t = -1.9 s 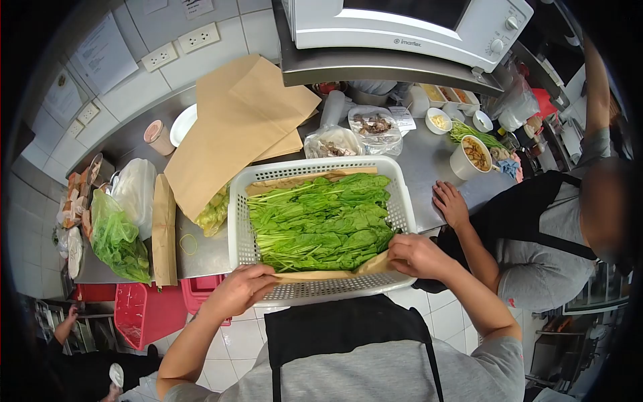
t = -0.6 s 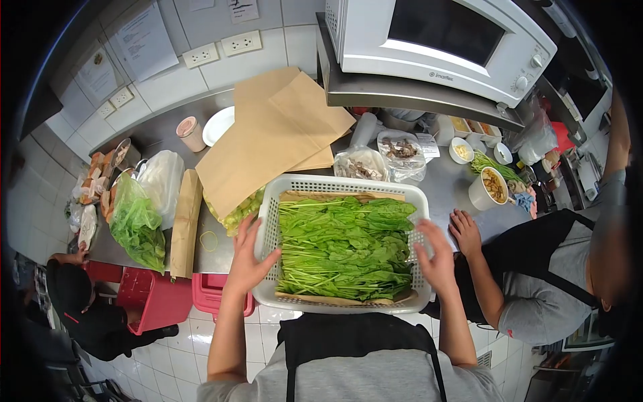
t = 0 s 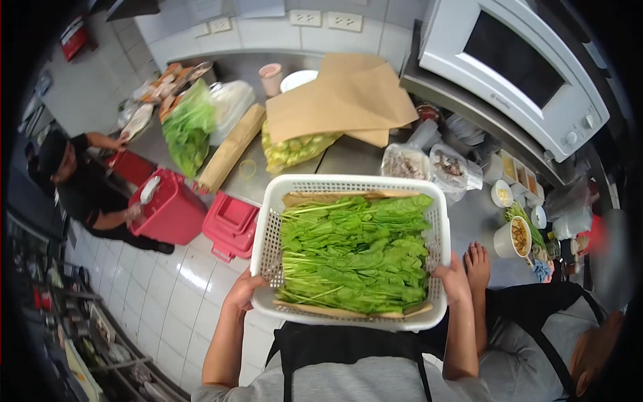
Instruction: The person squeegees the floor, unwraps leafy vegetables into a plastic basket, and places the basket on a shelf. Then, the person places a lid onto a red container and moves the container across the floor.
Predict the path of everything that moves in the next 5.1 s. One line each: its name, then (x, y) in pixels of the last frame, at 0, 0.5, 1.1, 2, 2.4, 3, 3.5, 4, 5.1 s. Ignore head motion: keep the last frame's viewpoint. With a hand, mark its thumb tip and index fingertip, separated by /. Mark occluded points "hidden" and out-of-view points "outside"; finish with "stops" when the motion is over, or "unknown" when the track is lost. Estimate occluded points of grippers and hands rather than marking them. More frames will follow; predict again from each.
white plastic basket of leafy greens: (352, 251) (297, 299) (187, 350) (149, 349) (135, 348) (102, 276) (90, 260) (105, 247) (114, 285)
brown paper liner: (347, 313) (329, 352) (235, 367) hidden hidden (117, 278) (100, 262) hidden hidden
left hand: (266, 282)/(273, 263) (243, 348)/(255, 335) (216, 401)/(214, 385) (185, 376)/(185, 374) (161, 370)/(161, 367) (114, 313)/(118, 310) (93, 293)/(96, 290) (107, 253)/(111, 251) (106, 291)/(109, 288)
right hand: (436, 270)/(433, 251) (384, 280)/(370, 254) (173, 321)/(169, 295) (215, 285)/(214, 278) (147, 280)/(148, 275) (194, 286)/(199, 286) (134, 228)/(136, 227) (140, 288)/(145, 285) (163, 346)/(168, 344)

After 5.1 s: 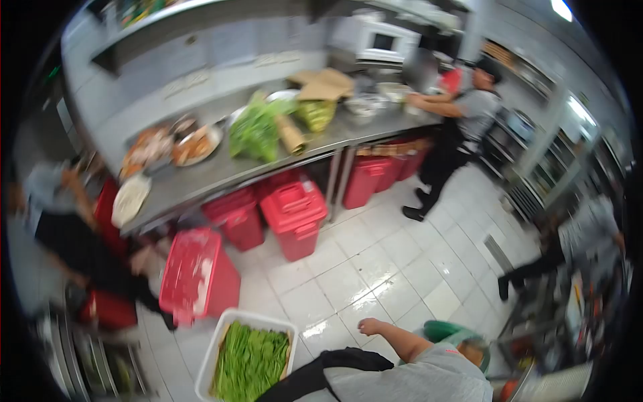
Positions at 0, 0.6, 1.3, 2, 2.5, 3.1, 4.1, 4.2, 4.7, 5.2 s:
white plastic basket of leafy greens: (249, 360) outside outside outside outside outside (124, 388) (122, 387) (103, 363) (125, 350)
brown paper liner: hidden outside outside outside outside outside (137, 396) (136, 397) (114, 376) (131, 364)
left hand: (244, 387)/(242, 382) outside outside outside outside outside outside outside (110, 401)/(112, 397) (117, 391)/(117, 392)
right hand: (359, 332)/(358, 329) (354, 322)/(350, 319) (298, 366)/(296, 362) (337, 371)/(338, 366) (215, 347)/(213, 345) (234, 356)/(236, 353) (124, 357)/(128, 353) (129, 358)/(131, 355) (109, 336)/(112, 336) (131, 336)/(135, 335)

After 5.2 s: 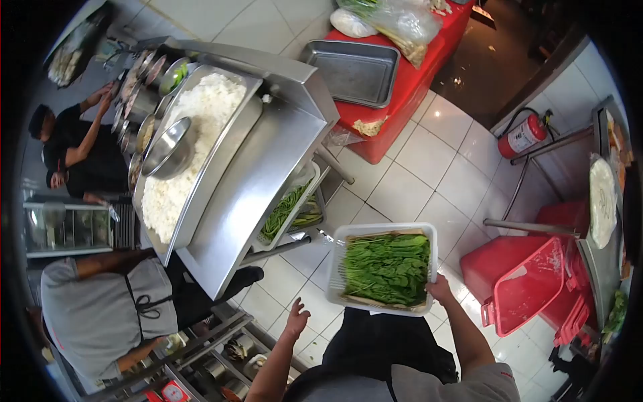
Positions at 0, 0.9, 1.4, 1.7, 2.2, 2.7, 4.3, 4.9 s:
white plastic basket of leafy greens: (384, 267) (388, 254) (355, 232) (327, 208) (317, 193) (315, 196) hidden hidden
brown paper liner: (380, 304) (371, 278) (345, 254) hidden hidden hidden hidden hidden
gray basket of green stalks: (307, 211) (306, 207) (294, 202) (298, 205) (306, 210) (301, 213) hidden hidden
left hand: (309, 313)/(299, 297) (309, 223)/(315, 222) (286, 206)/(296, 203) (291, 206)/(295, 201) (307, 211)/(310, 209) (306, 216)/(311, 212) (352, 260)/(349, 258) (446, 104)/(441, 105)
right hand: (427, 286)/(427, 279) (415, 287)/(417, 276) (385, 260)/(386, 251) (347, 228)/(353, 213) (331, 241)/(336, 228) (354, 264)/(354, 257) (503, 241)/(501, 233) (513, 220)/(511, 219)

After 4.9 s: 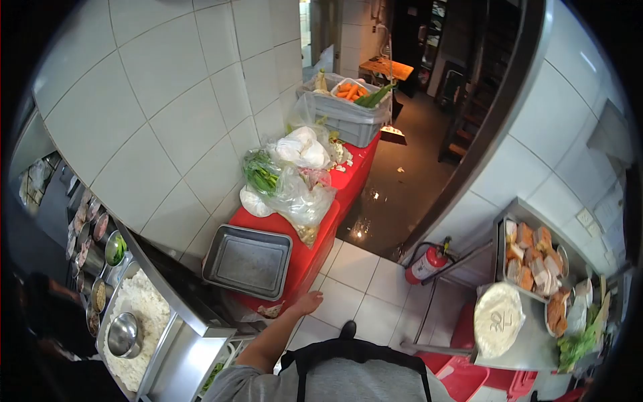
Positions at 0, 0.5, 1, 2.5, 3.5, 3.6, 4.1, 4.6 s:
clear plastic bag of green vegetables: (288, 189) (288, 189) (288, 189) (277, 200) (239, 214) stops
left hand: (321, 299)/(320, 296) (285, 312)/(281, 311) (260, 282)/(264, 277) (294, 218)/(288, 222) (337, 151)/(331, 150) (348, 149)/(343, 149) (374, 92)/(374, 93) (405, 61)/(409, 64)
right hand: (403, 360)/(402, 358) (394, 239)/(392, 237) (427, 244)/(426, 243) (303, 175)/(295, 172) (420, 199)/(418, 199) (421, 196)/(419, 197) (434, 167)/(433, 168) (442, 173)/(442, 176)

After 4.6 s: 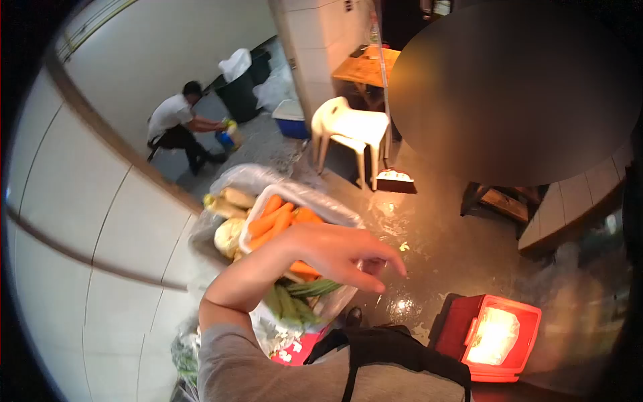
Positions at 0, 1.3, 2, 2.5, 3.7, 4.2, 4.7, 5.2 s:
red plastic container: (490, 337) (490, 337) (490, 337) (490, 337) (503, 343) (499, 341) stops
red plastic lid: (485, 379) (485, 379) (485, 379) (485, 379) (466, 376) (450, 358) (480, 329) (527, 354)
left hand: (378, 293)/(398, 273) (537, 172)/(538, 175) (498, 209)/(494, 206) (529, 294)/(532, 291) (515, 312)/(523, 308) (511, 310)/(521, 305) (468, 340)/(453, 323) (517, 362)/(510, 361)
right hand: (440, 360)/(439, 362) (451, 325)/(451, 326) (496, 331)/(494, 332) (465, 322)/(464, 322) (448, 371)/(445, 377) (439, 342)/(429, 347) (477, 324)/(468, 330) (529, 316)/(520, 338)

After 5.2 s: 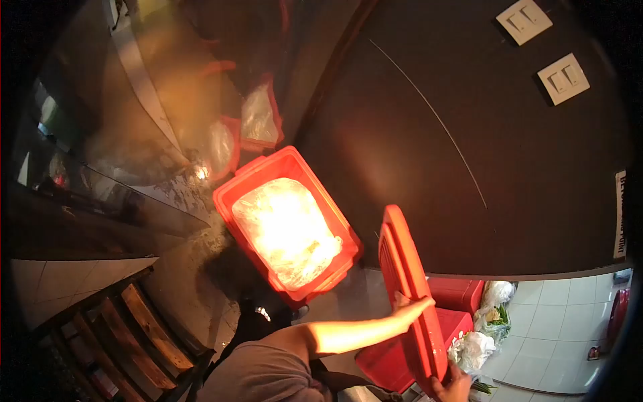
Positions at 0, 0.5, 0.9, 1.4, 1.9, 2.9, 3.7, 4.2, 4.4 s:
red plastic container: (286, 227) (286, 227) (286, 227) hidden hidden (287, 249) (272, 262) stops
red plastic lid: (412, 296) (279, 249) (283, 236) (291, 223) (293, 223) (285, 227) (275, 252) (273, 257) (273, 257)
left hand: (428, 302)/(411, 293) (256, 258)/(258, 253) (250, 265)/(235, 262) (267, 251)/(241, 249) (265, 250)/(243, 252) (255, 249)/(243, 250) (251, 315)/(260, 314) (259, 313)/(263, 307) (261, 314)/(267, 313)
right hand: (435, 381)/(449, 361) (297, 320)/(301, 303) (291, 336)/(303, 316) (319, 277)/(337, 280) (308, 285)/(338, 281) (357, 238)/(355, 243) (295, 318)/(282, 307) (292, 317)/(280, 309) (294, 320)/(282, 313)

